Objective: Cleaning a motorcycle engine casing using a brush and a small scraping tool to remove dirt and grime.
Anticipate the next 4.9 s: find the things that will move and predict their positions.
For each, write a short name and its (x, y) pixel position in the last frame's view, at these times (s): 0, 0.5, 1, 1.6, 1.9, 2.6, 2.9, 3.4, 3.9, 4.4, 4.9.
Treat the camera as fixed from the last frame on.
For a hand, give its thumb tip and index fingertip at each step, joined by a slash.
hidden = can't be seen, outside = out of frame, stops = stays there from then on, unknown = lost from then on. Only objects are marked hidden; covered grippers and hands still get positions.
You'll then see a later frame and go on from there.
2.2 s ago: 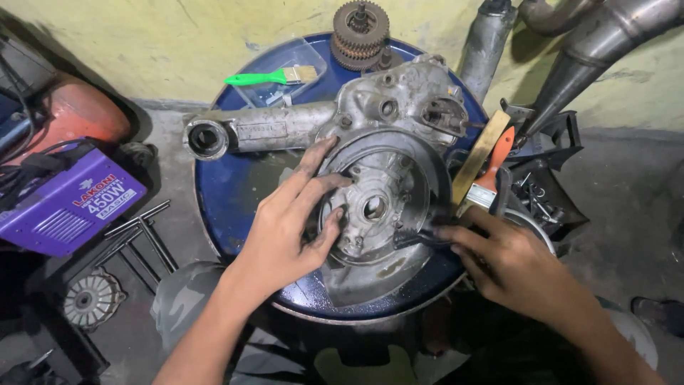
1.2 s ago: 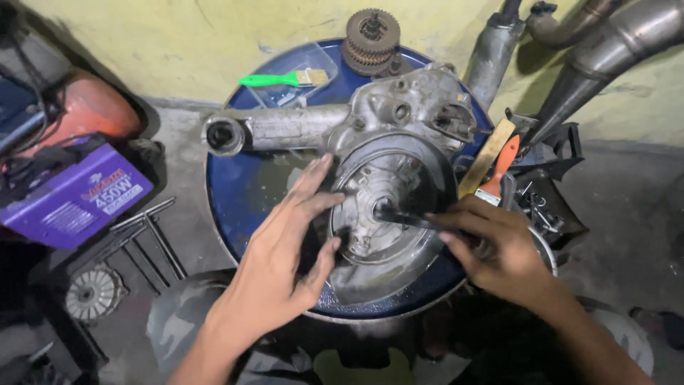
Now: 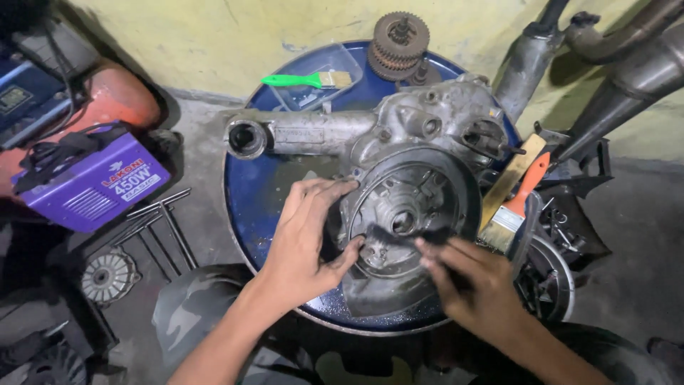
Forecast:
small black wire brush: (415, 248) (407, 241) (407, 241) (406, 228) (404, 218) (399, 225) (402, 218) (409, 219) (406, 229) (408, 231) (421, 215)
left hand: (360, 236)/(353, 186) (360, 247)/(356, 194) (331, 220)/(358, 180) (350, 216)/(349, 173) (352, 220)/(350, 176) (355, 229)/(348, 176) (354, 221)/(348, 176) (354, 215)/(346, 170) (355, 229)/(336, 156) (356, 235)/(350, 172) (361, 218)/(349, 172)
right hand: (423, 264)/(420, 259) (414, 259)/(405, 246) (412, 259)/(407, 245) (416, 241)/(410, 231) (413, 235)/(407, 226) (413, 238)/(405, 219) (415, 232)/(408, 225) (424, 233)/(416, 224) (417, 247)/(410, 236) (422, 241)/(412, 227) (434, 235)/(424, 218)

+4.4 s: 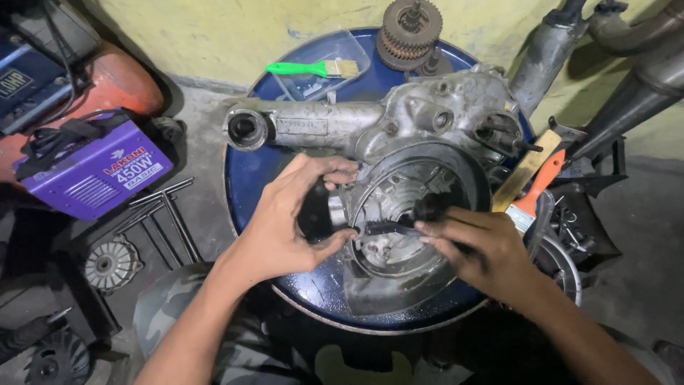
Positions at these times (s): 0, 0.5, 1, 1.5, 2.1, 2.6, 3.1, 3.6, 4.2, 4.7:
small black wire brush: (413, 230) (427, 214) (430, 200) (443, 189) (439, 182) (436, 176) (441, 193) (472, 208) (460, 266) (444, 224)
left hand: (358, 233)/(353, 167) (364, 216)/(352, 167) (367, 185)/(361, 165) (349, 164)/(345, 176) (365, 182)/(368, 166) (364, 187)/(366, 162) (375, 205)/(368, 157) (373, 206)/(368, 157) (373, 206)/(369, 157) (353, 198)/(365, 154)
right hand: (427, 241)/(418, 226) (441, 235)/(431, 217) (458, 212)/(439, 200) (468, 203)/(456, 193) (463, 193)/(453, 183) (462, 190)/(443, 176) (472, 210)/(455, 191) (489, 219)/(480, 203) (480, 287)/(456, 272) (462, 244)/(450, 226)

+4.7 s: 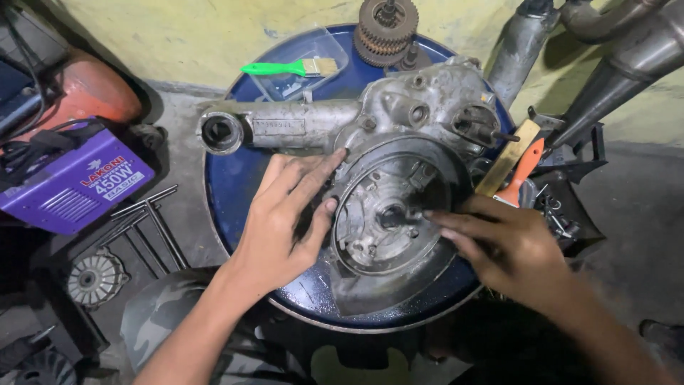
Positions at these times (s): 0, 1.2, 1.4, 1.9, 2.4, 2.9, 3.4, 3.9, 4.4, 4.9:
small black wire brush: (425, 218) (439, 196) (436, 195) (441, 178) (421, 187) (409, 183) (388, 209) (442, 235) (458, 245) (418, 280)
left hand: (331, 197)/(339, 152) (341, 203)/(340, 152) (341, 203)/(340, 151) (342, 203)/(343, 152) (349, 208)/(345, 152) (349, 212)/(342, 152) (349, 213)/(341, 150) (348, 216)/(340, 150) (347, 215)/(342, 151) (335, 204)/(340, 150)
right hand: (445, 237)/(431, 220) (464, 212)/(447, 194) (458, 214)/(442, 194) (476, 194)/(451, 184) (432, 196)/(416, 194) (423, 188)/(400, 181) (420, 222)/(393, 210) (469, 246)/(442, 238) (469, 280)/(456, 261) (413, 295)/(402, 289)

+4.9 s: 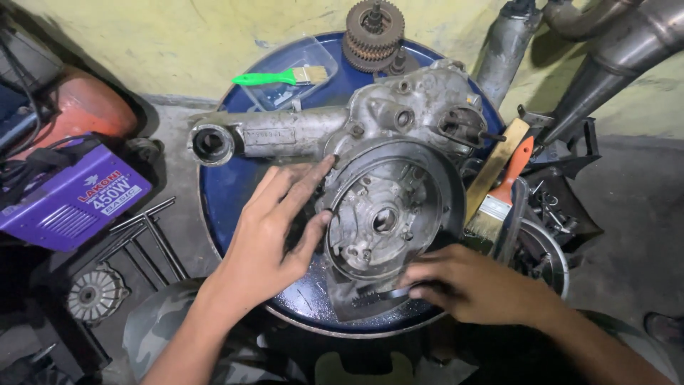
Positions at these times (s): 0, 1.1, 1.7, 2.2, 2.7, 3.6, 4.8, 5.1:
small black wire brush: (413, 283) (418, 208) (423, 203) (435, 200) (433, 196) (446, 195) (437, 213) (437, 248)
left hand: (326, 211)/(329, 158) (329, 225)/(332, 161) stops
right hand: (407, 299)/(397, 293) (436, 230)/(420, 207) (440, 225)/(426, 202) (452, 220)/(439, 199) (451, 220)/(439, 196) (461, 212)/(449, 190) (454, 230)/(442, 212) (452, 253)/(434, 246)

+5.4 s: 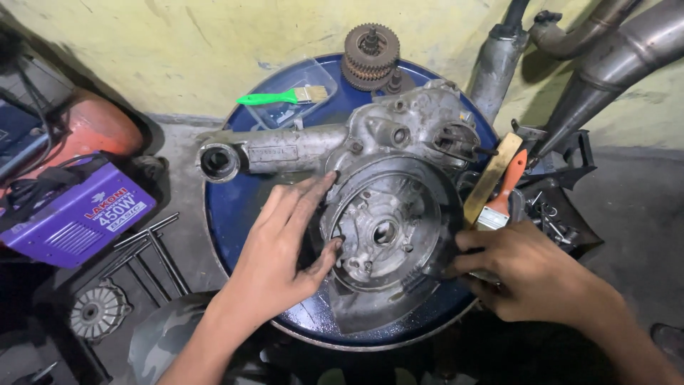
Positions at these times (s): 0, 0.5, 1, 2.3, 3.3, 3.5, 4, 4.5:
small black wire brush: (447, 271) (428, 283) (425, 213) (427, 194) (436, 188) (398, 203) (427, 191) (422, 194)
left hand: (334, 237)/(331, 174) (332, 237)/(333, 173) (330, 238)/(333, 174) (336, 238)/(333, 172) (339, 242)/(342, 184) (338, 237)/(346, 194) stops
right hand: (474, 281)/(454, 282) (455, 301)/(423, 293) (445, 227)/(432, 209) (461, 222)/(437, 197) (466, 203)/(443, 188) (422, 215)/(403, 206) (462, 205)/(436, 192) (447, 213)/(431, 197)

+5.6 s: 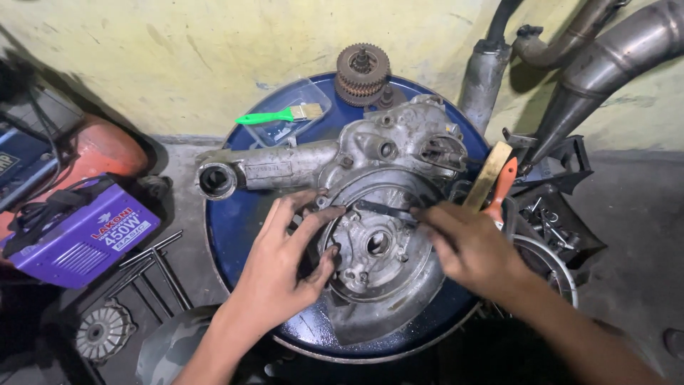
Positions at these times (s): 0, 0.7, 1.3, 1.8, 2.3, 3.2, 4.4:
small black wire brush: (406, 216) (418, 226) (425, 203) (403, 211) (405, 209) (454, 277) (411, 220)
right hand: (431, 231)/(415, 219) (438, 248)/(422, 225) (448, 224)/(433, 202) (417, 233)/(406, 212) (417, 223)/(408, 209) (460, 294)/(452, 290) (434, 234)/(418, 215)

